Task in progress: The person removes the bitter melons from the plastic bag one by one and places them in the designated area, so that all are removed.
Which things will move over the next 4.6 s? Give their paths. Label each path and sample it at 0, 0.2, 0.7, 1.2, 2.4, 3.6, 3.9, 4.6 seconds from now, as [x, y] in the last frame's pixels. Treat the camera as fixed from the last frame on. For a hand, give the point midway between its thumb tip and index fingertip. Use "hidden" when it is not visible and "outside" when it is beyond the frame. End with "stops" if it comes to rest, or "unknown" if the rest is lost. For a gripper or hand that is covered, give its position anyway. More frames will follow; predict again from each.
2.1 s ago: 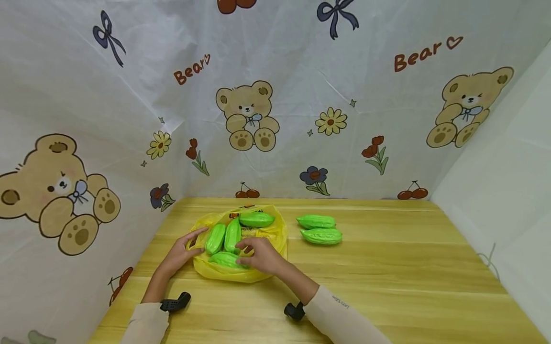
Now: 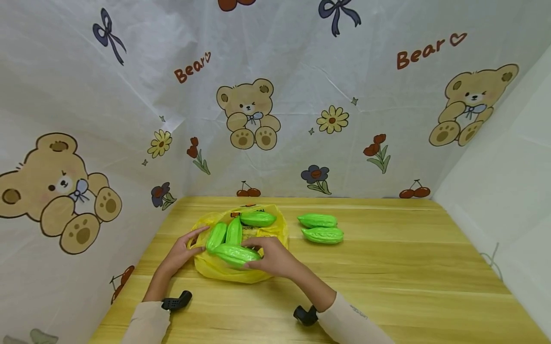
green bitter melon: [237, 254] [243, 253] [253, 247] [264, 240] [297, 219] [323, 204] [334, 203] [352, 203]
right hand: [245, 258] [251, 257] [261, 251] [273, 243] [309, 220] [336, 206] [347, 204] [366, 203]

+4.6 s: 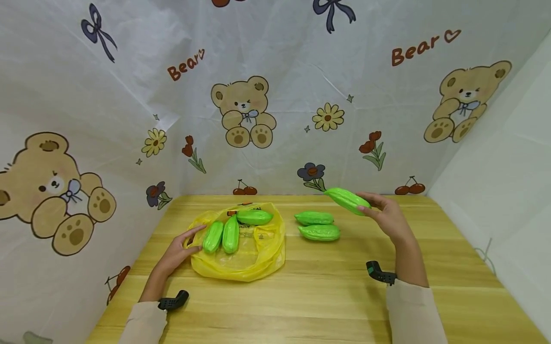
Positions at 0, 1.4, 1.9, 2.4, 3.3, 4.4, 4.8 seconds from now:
green bitter melon: [348, 201] [362, 216] [361, 223] stops
right hand: [362, 200] [375, 215] [373, 220] [372, 222] [372, 221] [378, 210] [378, 205]

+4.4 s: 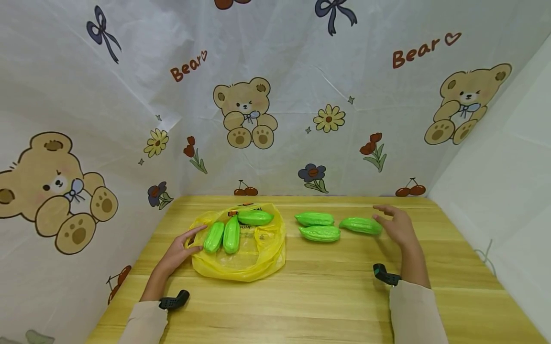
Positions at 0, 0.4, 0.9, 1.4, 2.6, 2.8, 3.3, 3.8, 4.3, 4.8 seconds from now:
right hand: [379, 211] [379, 206] [354, 204] [332, 207] [283, 223] [277, 223] [266, 218] stops

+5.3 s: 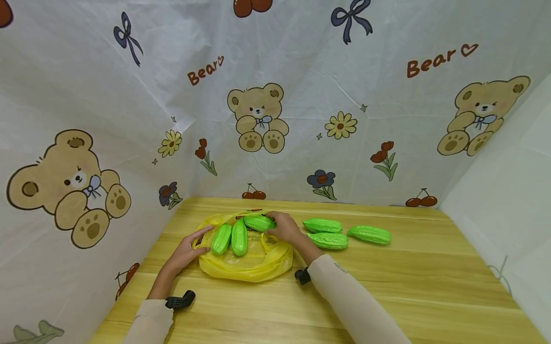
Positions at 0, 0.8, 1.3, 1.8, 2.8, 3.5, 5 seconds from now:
green bitter melon: [259, 223] [260, 224] [263, 225] [267, 223] [278, 230] [292, 235] [333, 239]
right hand: [269, 224] [268, 224] [271, 223] [275, 222] [287, 229] [304, 235] [346, 239]

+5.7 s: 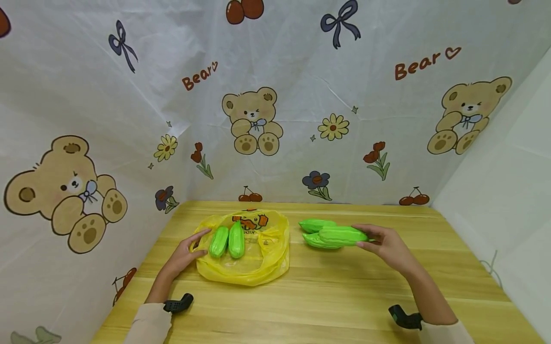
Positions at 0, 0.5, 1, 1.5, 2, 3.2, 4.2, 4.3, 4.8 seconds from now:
green bitter melon: [343, 236] [347, 235] [352, 236] [358, 236] [365, 240] [370, 247] stops
right hand: [358, 236] [363, 235] [368, 237] [375, 237] [382, 239] [386, 246] stops

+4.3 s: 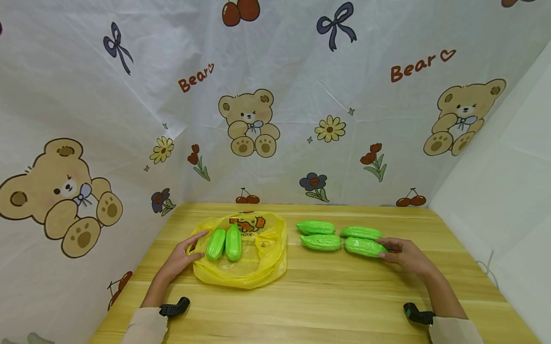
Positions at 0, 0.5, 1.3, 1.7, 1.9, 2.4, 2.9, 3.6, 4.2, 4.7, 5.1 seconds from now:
right hand: [382, 249] [384, 247] [387, 235] [379, 234] [373, 235] [361, 239] [350, 243] [335, 252] [323, 256] [305, 256] [291, 252]

